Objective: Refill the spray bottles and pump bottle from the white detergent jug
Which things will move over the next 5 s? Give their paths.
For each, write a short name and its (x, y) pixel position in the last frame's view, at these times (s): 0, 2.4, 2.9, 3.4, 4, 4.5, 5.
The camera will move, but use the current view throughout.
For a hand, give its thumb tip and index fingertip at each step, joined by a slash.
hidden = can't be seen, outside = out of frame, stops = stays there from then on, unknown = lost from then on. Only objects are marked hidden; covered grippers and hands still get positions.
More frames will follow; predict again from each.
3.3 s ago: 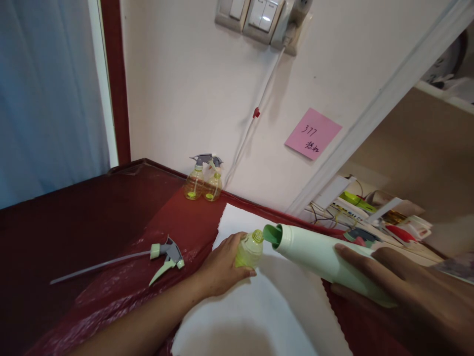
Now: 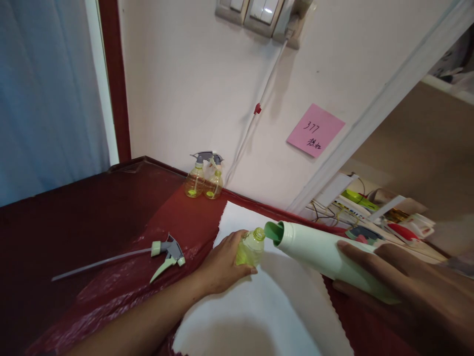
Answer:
translucent yellow spray bottle: (251, 249) (264, 252) (272, 257) (280, 259) (251, 251) stops
grey and green trigger spray head with tube: (170, 249) (170, 249) (170, 249) (170, 249) (164, 250) (189, 202) (307, 161)
white detergent jug: (334, 258) (334, 276) (334, 278) (335, 273) stops
left hand: (253, 270)/(250, 234) (253, 265)/(248, 234) (256, 271)/(248, 232) (203, 233)/(203, 214) (154, 253)/(165, 237) (186, 206)/(182, 196) (311, 162)/(295, 160)
right hand: (355, 296)/(340, 249) (363, 279)/(369, 267) (363, 292)/(365, 271) (329, 347)/(345, 336) (242, 260)/(261, 235) (242, 261)/(255, 236) (242, 263)/(256, 235)

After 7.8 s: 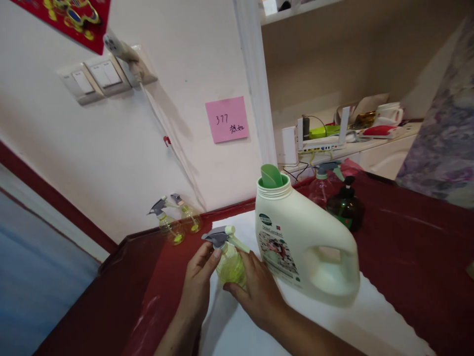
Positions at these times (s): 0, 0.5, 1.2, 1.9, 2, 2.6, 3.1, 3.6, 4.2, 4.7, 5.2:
translucent yellow spray bottle: (232, 268) (233, 267) (224, 278) (224, 281) (221, 283) (222, 282) (222, 281) (223, 280) stops
left hand: (221, 249)/(220, 236) (227, 247)/(218, 237) (228, 249)/(218, 251) (226, 253)/(218, 250) (218, 253)/(221, 246) (219, 254)/(225, 251) (221, 253)/(225, 246) (220, 251)/(225, 243) (225, 252)/(226, 242) (230, 255)/(227, 243) (231, 250)/(224, 248)
right hand: (232, 286)/(234, 252) (232, 285)/(234, 247) (236, 276)/(214, 265) (223, 242)/(222, 241) stops

